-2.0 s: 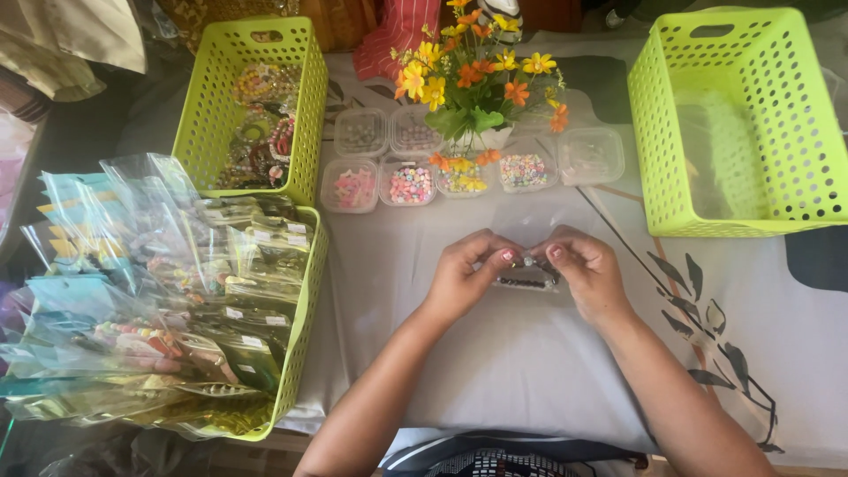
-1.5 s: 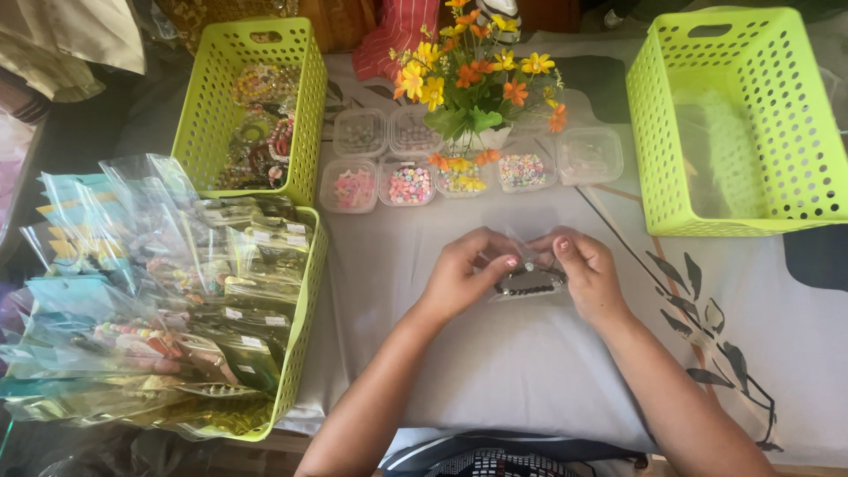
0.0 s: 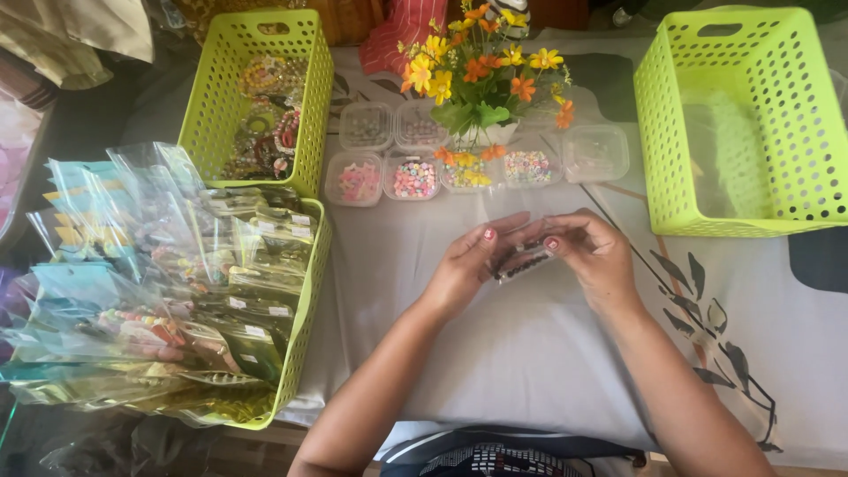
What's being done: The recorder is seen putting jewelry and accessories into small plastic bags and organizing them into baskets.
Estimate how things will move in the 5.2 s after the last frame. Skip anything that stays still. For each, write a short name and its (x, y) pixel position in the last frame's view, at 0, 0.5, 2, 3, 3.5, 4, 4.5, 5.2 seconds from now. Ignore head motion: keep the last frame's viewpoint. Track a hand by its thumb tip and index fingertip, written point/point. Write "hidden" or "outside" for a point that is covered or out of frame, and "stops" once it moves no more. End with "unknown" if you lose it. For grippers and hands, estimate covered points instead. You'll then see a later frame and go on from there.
black bead bracelet in clear bag: (522, 260) (467, 268) (93, 399) hidden hidden hidden hidden hidden
left hand: (489, 229)/(526, 216) (434, 255)/(471, 230) (429, 384)/(432, 372) (437, 375)/(434, 368) (419, 378)/(419, 371) (411, 376)/(411, 368) (419, 378)/(418, 371) (493, 271)/(515, 222)
right hand: (546, 243)/(547, 222) (566, 231)/(563, 220) (95, 377)/(45, 366) (282, 309)/(247, 274) (737, 149)/(747, 123) (684, 203)/(685, 155) (697, 189)/(691, 166) (634, 244)/(628, 234)

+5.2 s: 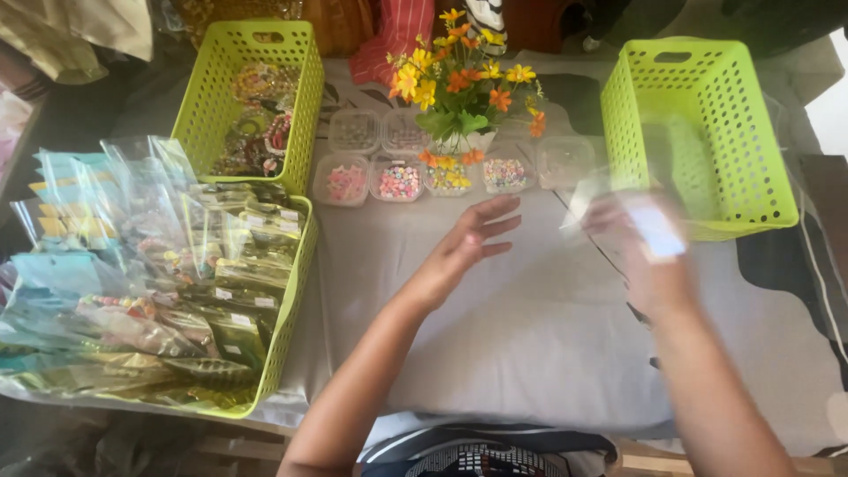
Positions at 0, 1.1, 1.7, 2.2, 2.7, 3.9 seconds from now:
small clear plastic bag: (620, 216) (501, 219) (487, 286) (491, 289) (480, 302) (497, 291)
left hand: (487, 241)/(506, 201) (476, 232)/(465, 203) (486, 260)/(484, 224) (495, 249)/(494, 228) (482, 237)/(482, 243) (453, 221)/(462, 207)
right hand: (614, 221)/(608, 213) (527, 231)/(527, 202) (509, 248)/(505, 238) (512, 254)/(511, 255) (500, 269)/(500, 264) (524, 240)/(507, 243)

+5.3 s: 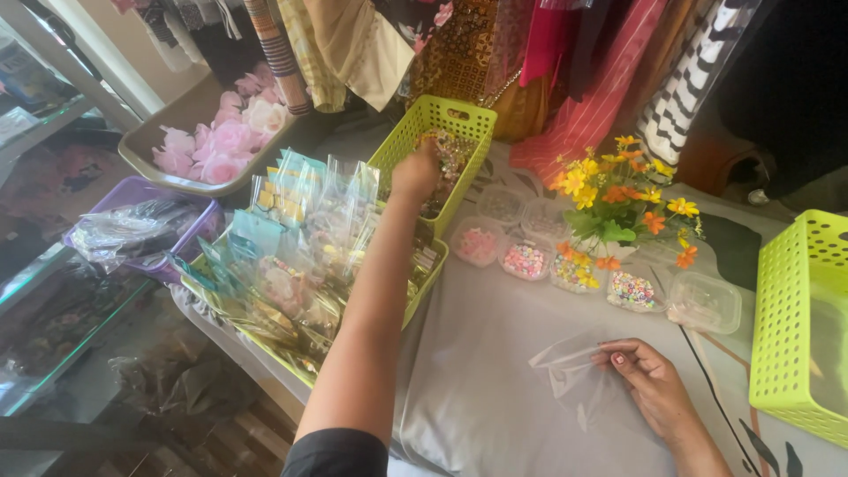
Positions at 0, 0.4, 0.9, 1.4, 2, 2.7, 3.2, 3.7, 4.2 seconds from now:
small clear plastic bag: (576, 376) (576, 383) (577, 384) (570, 370) (571, 379) (567, 381) (579, 381) (586, 385) (594, 382)
red bead bracelet: hidden hidden (430, 160) (563, 205) (622, 324) (590, 320) (595, 334) (600, 339) (606, 341)
left hand: (433, 152)/(431, 153) (421, 185)/(418, 177) (428, 151)/(426, 150) (563, 188)/(563, 189) (602, 316)/(605, 313) (589, 313)/(592, 304) (594, 322)/(591, 326) (596, 341)/(585, 340) (600, 340)/(593, 339)
right hand: (617, 359)/(603, 350) (618, 365)/(603, 356) (622, 366)/(607, 358) (611, 357)/(599, 354) (581, 370)/(586, 360) (575, 369)/(584, 358) (587, 361)/(605, 330) (592, 358)/(603, 335) (599, 353)/(611, 342)

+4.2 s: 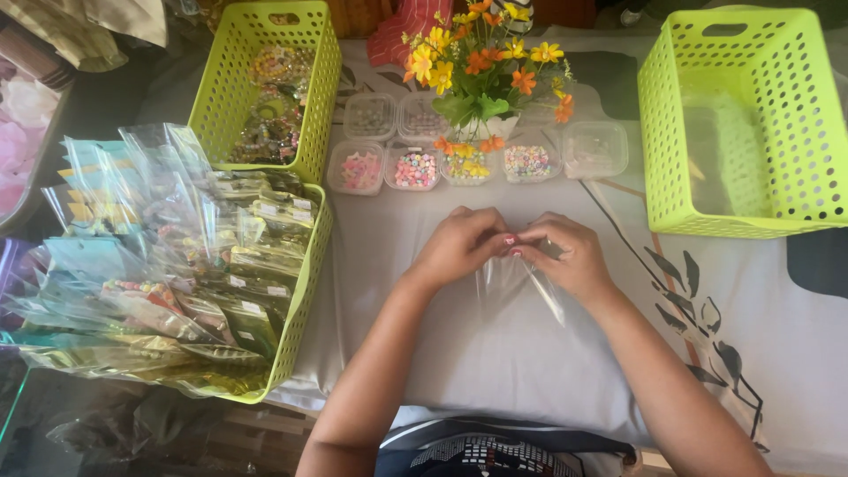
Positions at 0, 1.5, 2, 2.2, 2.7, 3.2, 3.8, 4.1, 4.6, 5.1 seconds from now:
small clear plastic bag: (517, 284) (521, 219) (528, 225) (525, 232) (531, 221) (569, 195) (329, 251) (204, 274) (201, 292) hidden
red bead bracelet: (511, 244) (518, 237) (524, 233) (521, 233) (525, 235) (554, 216) (327, 269) (201, 289) (203, 303) hidden
left hand: (509, 241)/(503, 241) (505, 222)/(482, 170) (520, 239)/(514, 236) (517, 234)/(515, 229) (513, 235)/(511, 226) (495, 210)/(513, 218) (535, 253)/(539, 246) (548, 252)/(554, 248) (551, 257)/(558, 251) (533, 271)/(536, 253)
right hand: (514, 252)/(521, 237) (539, 229)/(543, 216) (543, 225)/(557, 196) (531, 242)/(539, 204) (544, 239)/(539, 216) (570, 227)/(574, 212) (350, 268)/(342, 250) (221, 289)/(209, 272) (211, 302)/(209, 290) (430, 237)/(418, 202)

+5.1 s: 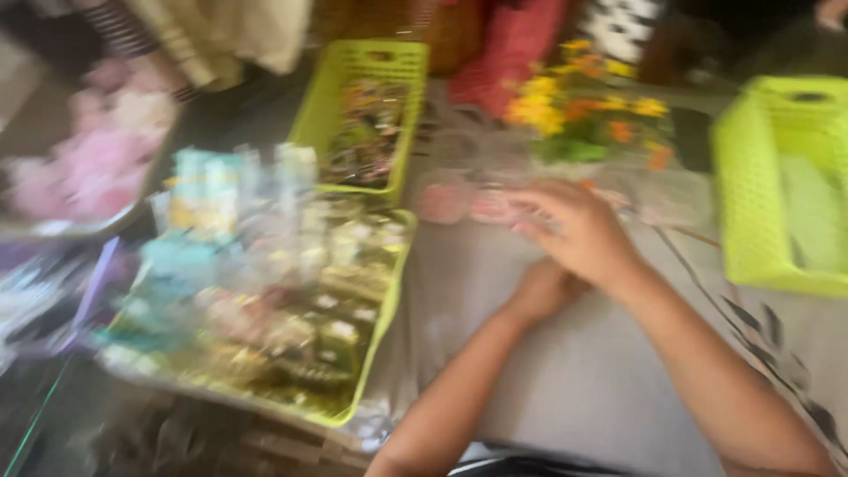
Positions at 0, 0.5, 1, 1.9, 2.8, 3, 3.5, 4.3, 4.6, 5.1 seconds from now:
small clear plastic bag: hidden hidden hidden (834, 187) (581, 263) (579, 276) (582, 274) (587, 258) (585, 255) (585, 272)
left hand: (592, 281)/(595, 264) (580, 266)/(579, 266) (577, 268)/(578, 268) (579, 265)/(580, 265) (567, 263)/(561, 238) (567, 258)/(565, 237) (566, 256)/(564, 243) (560, 253)/(557, 239) (554, 242)/(552, 232) (562, 243)/(564, 241)
right hand: (518, 234)/(509, 200) (823, 193)/(840, 166) (749, 217)/(764, 218) outside (626, 258)/(617, 239) (604, 277)/(607, 242) (611, 269)/(614, 228) (620, 262)/(622, 252) (615, 267)/(616, 259) (613, 278)/(607, 268)

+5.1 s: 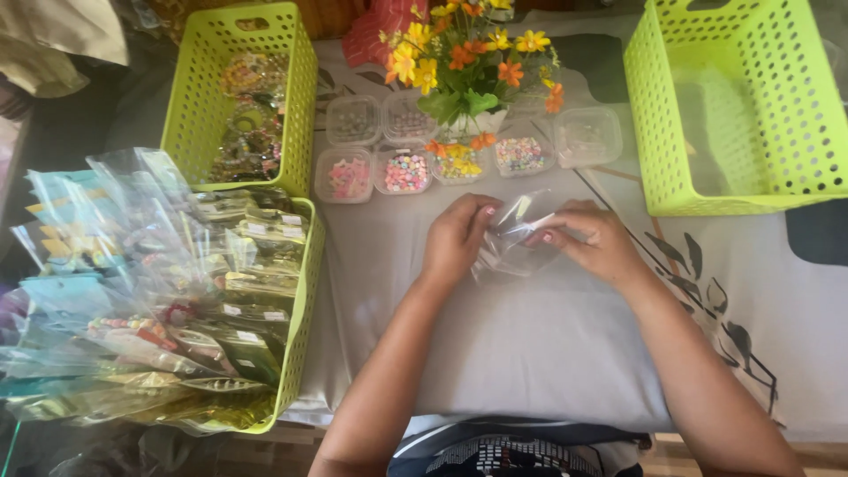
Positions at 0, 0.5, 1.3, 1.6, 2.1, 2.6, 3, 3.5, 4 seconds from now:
small clear plastic bag: (517, 236) (510, 220) (514, 233) (513, 231) (509, 233) (513, 244) (512, 246) (513, 249) (523, 243)
pink and white bead bracelet: hidden hidden hidden hidden hidden (262, 110) (267, 110) (266, 106) (463, 259)
left hand: (489, 209)/(493, 206) (462, 187)/(471, 179) (281, 132)/(258, 116) (286, 136)/(280, 132) (268, 103)/(265, 95) (246, 95)/(248, 94) (247, 94)/(253, 99) (234, 95)/(252, 103) (469, 231)/(461, 240)
right hand: (544, 238)/(538, 229) (548, 239)/(532, 235) (549, 243)/(533, 237) (548, 243)/(533, 236) (548, 244)/(533, 237) (552, 256)/(535, 246) (556, 257)/(541, 247) (555, 258)/(541, 249) (552, 247)/(543, 235)

